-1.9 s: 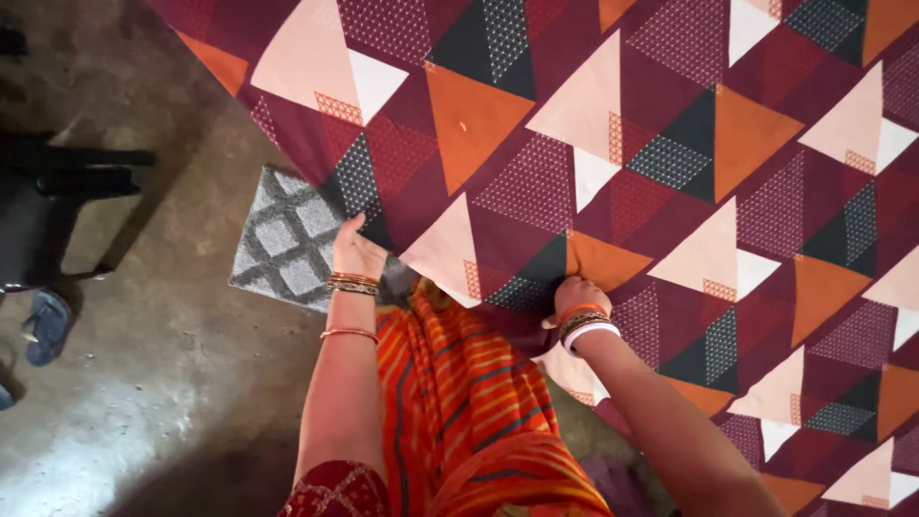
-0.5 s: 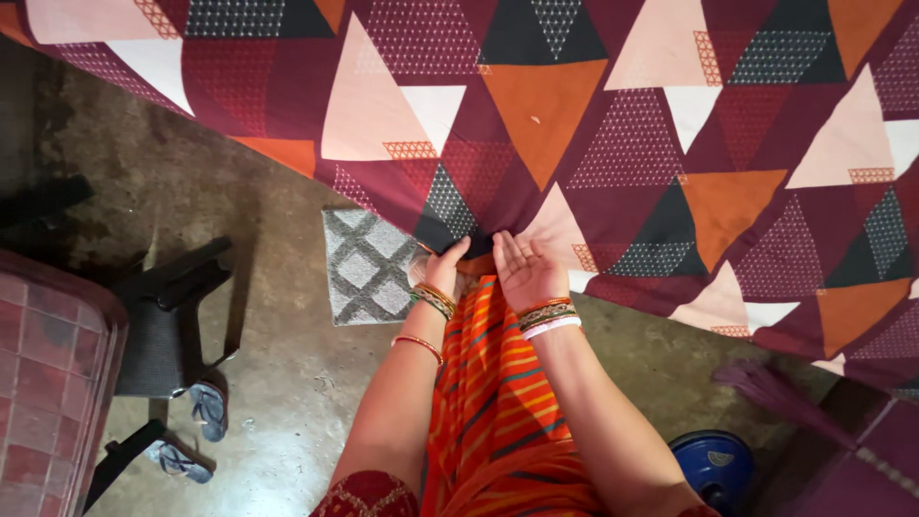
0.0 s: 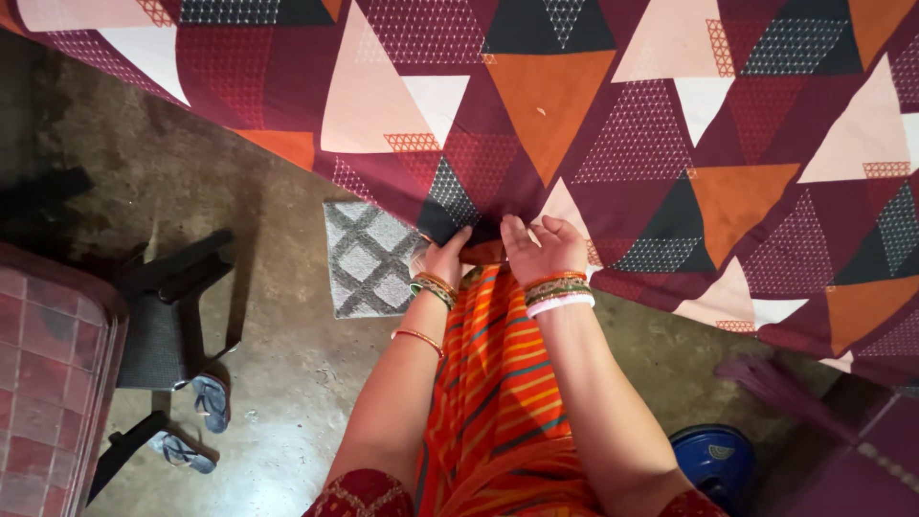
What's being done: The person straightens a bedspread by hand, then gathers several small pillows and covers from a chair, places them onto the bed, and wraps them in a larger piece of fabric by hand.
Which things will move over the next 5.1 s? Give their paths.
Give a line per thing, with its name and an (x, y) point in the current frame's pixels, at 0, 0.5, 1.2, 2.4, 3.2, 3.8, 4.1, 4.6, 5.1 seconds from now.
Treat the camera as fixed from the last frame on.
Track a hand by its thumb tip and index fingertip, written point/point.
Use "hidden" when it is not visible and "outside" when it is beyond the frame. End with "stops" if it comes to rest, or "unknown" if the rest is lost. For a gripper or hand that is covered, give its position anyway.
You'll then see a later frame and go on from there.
maroon triangle-patterned bedspread: (574, 136) (575, 120) (541, 116) (610, 142) (680, 187) (758, 205) (757, 174) (699, 150) (828, 226)
left hand: (465, 229)/(464, 222) (420, 226)/(421, 230) (426, 139)/(462, 122) (449, 216)/(473, 210) (525, 250)/(540, 250) (535, 259)/(548, 216) (526, 246)/(537, 210) (492, 220)/(504, 214) (561, 324)/(542, 320)
right hand: (547, 226)/(530, 224) (559, 220)/(558, 189) (546, 231)/(546, 207) (628, 296)/(612, 288) (683, 336)/(669, 316) (730, 296)/(716, 263) (734, 283)/(723, 251) (703, 290)/(694, 263) (736, 370)/(732, 361)

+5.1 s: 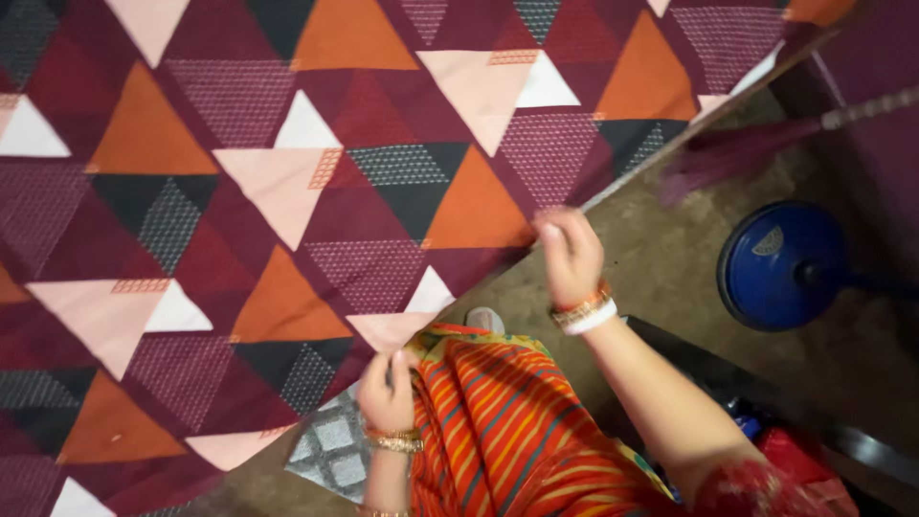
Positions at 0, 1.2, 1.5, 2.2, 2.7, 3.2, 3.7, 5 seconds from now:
maroon triangle-patterned bedspread: (287, 201) (357, 134) (335, 143) (380, 233) stops
pink, white and mustard pillow cover: hidden hidden (846, 504) (846, 504) (846, 504) outside outside outside
pink, white and mustard pillow cover: hidden hidden hidden hidden (819, 475) outside outside (362, 475)
left hand: (401, 355)/(408, 357) (418, 282)/(378, 243) (418, 277)/(371, 242) (422, 445)/(403, 405) (541, 458)/(536, 421) outside (678, 508)/(690, 483) (386, 362)/(274, 285)
right hand: (553, 232)/(544, 229) (384, 308)/(362, 257) (512, 260)/(538, 209) (514, 443)/(530, 400) outside/(741, 511) outside outside outside

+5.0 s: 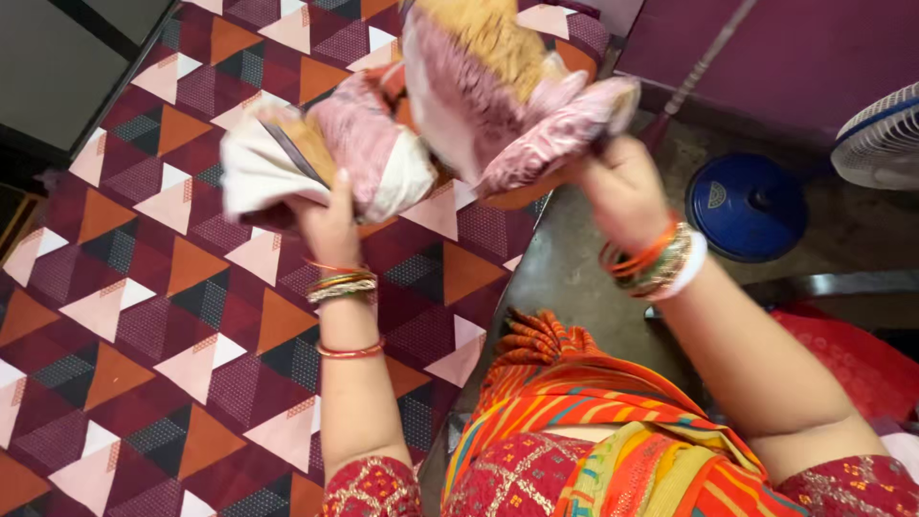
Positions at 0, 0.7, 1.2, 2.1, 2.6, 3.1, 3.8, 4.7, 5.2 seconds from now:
pink, white and mustard pillow cover: (495, 93) (366, 191) stops
pink, white and mustard pillow cover: (323, 158) (257, 254) stops
bunch of purple triangle-patterned covers: (818, 433) (818, 433) (731, 379) (502, 258) (326, 276) (283, 289) (174, 362) stops
red pillow: (847, 359) (847, 359) (847, 359) (847, 359) (847, 359) (847, 359) (847, 359) (689, 335) (724, 355)
left hand: (343, 178)/(295, 162) (463, 228)/(469, 219) (497, 243)/(504, 233) (522, 271)/(525, 223) (320, 281)/(291, 246) (202, 337)/(131, 323) (368, 278)/(349, 256) (550, 298)/(554, 275) (554, 305)/(558, 281)
right hand: (575, 157)/(556, 149) (588, 254)/(590, 238) (669, 354)/(725, 330) (585, 338)/(630, 240) (543, 270)/(530, 257) (360, 333)/(307, 254) (477, 269)/(459, 241) (601, 372)/(632, 323) (698, 365)/(694, 352)

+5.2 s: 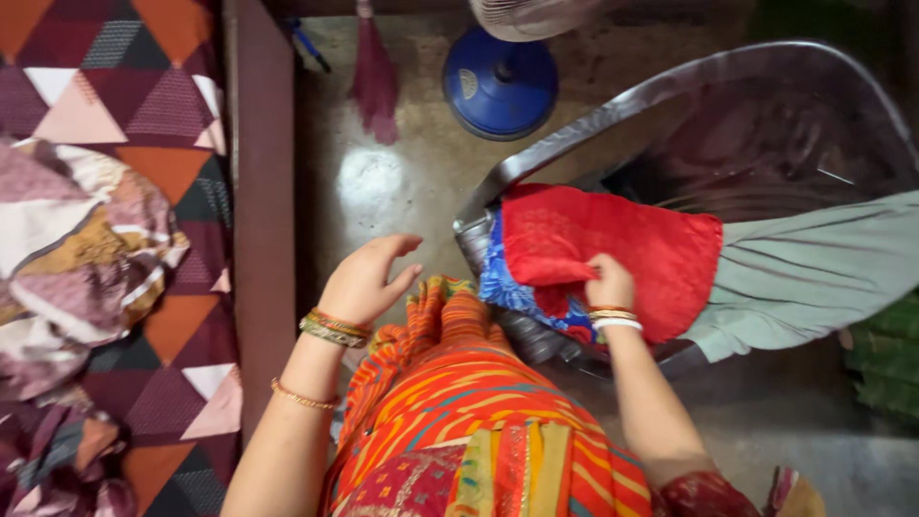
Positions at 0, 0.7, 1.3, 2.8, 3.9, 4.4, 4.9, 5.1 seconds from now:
red pillow: (610, 261) (350, 364) outside hidden outside stops
blue floral pillow: (520, 287) (520, 287) (520, 287) (534, 271) (602, 302) (313, 86) outside outside
left hand: (417, 270)/(416, 242) (354, 322)/(341, 288) (101, 281)/(80, 262) (398, 286)/(398, 281) (386, 289)/(386, 277) (195, 273)/(191, 255) (123, 261)/(113, 249) (137, 241)/(123, 228)
right hand: (597, 276)/(591, 265) (503, 275)/(475, 263) (257, 268)/(255, 249) (463, 312)/(442, 299) (717, 310)/(718, 308) outside unknown

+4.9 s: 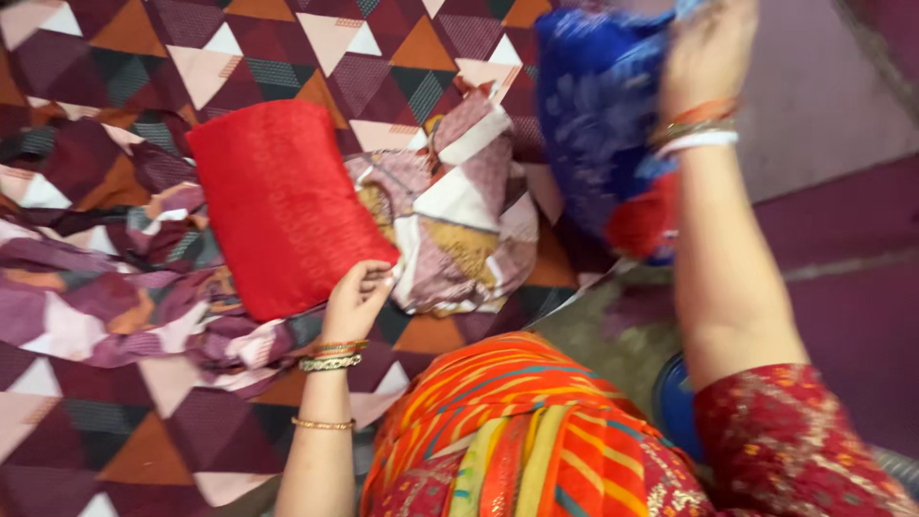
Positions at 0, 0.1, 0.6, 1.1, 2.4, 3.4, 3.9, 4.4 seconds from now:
pink, white and mustard pillow cover: (462, 215) (462, 215) (462, 215) (440, 217) (349, 100) (330, 262) (359, 261) (327, 281)
blue floral pillow: (611, 158) (595, 102) (595, 101) (506, 179) stops
left hand: (392, 283)/(390, 269) (409, 280)/(407, 264) (412, 288)/(405, 278) (383, 294)/(378, 284) (356, 219)/(371, 211) (352, 265)/(313, 210) (256, 267)/(253, 236) (307, 237)/(343, 226)

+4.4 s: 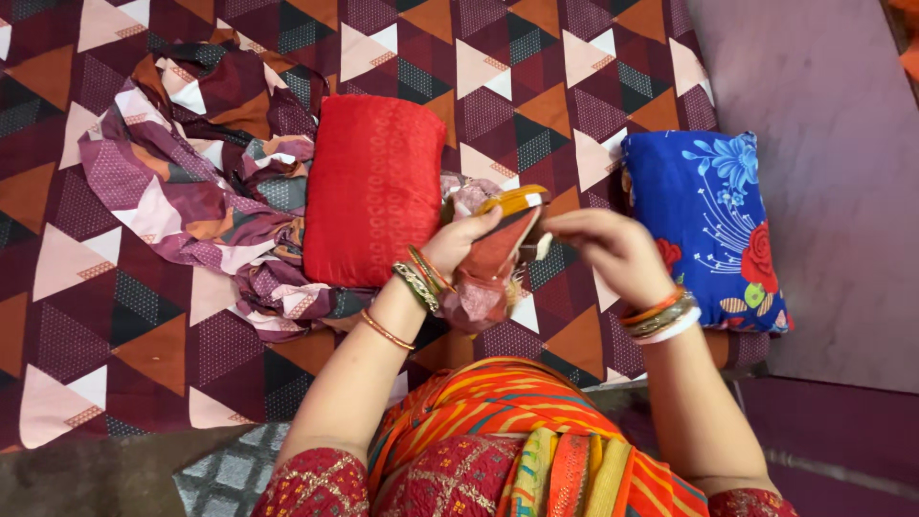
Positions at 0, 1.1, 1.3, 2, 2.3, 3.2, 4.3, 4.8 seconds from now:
pink, white and mustard pillow cover: (495, 251) (482, 243) (495, 242) (484, 187) (470, 252) (415, 189) (492, 189) (461, 216)
left hand: (499, 209)/(526, 215) (408, 206)/(412, 192) (402, 204)/(393, 194) (493, 217)/(491, 203) (456, 198)/(462, 191) (443, 206)/(451, 194) (315, 186)/(313, 175) (481, 236)/(458, 175)
right hand: (589, 251)/(559, 229) (545, 211)/(517, 205) (581, 194)/(553, 189) (474, 238)/(508, 162) (496, 242)/(523, 158) (528, 220)/(527, 200) (668, 169)/(691, 142) (534, 218)/(539, 160)

